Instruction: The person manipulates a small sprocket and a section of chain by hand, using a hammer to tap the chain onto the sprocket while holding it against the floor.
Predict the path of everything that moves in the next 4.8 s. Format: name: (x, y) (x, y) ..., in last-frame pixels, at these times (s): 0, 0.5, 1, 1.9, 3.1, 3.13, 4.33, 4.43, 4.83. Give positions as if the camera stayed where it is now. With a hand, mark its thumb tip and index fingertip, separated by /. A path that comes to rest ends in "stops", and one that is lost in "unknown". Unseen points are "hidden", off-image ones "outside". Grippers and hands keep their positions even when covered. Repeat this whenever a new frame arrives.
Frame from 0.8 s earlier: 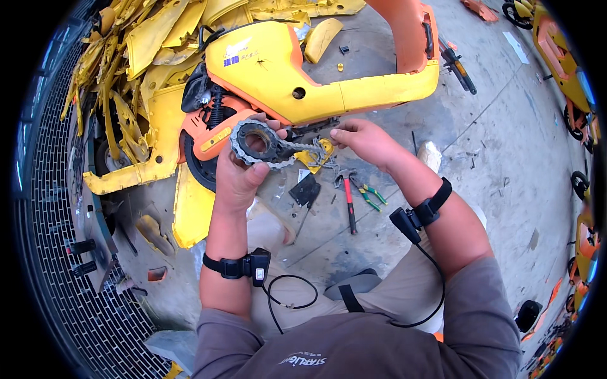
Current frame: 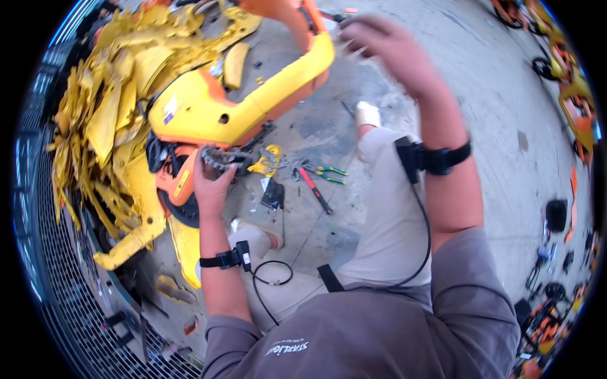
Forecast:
black sprocket wrapped with silver chain: (218, 159) (230, 163) (237, 160) (241, 170) (215, 213) (217, 213) (198, 221) (198, 220) (202, 214)
left hand: (233, 168)/(211, 146) (245, 165)/(237, 154) (255, 163)/(244, 151) (255, 176)/(245, 153) (232, 221)/(204, 205) (233, 222)/(206, 204) (192, 237)/(197, 200) (192, 236)/(198, 198) (198, 229)/(202, 194)
right hand: (353, 31)/(344, 28) (527, 243)/(522, 242) (396, 294)/(394, 295) (442, 251)/(441, 251) (277, 210)/(277, 206) (276, 210)/(277, 205) (237, 154)/(233, 197) stops

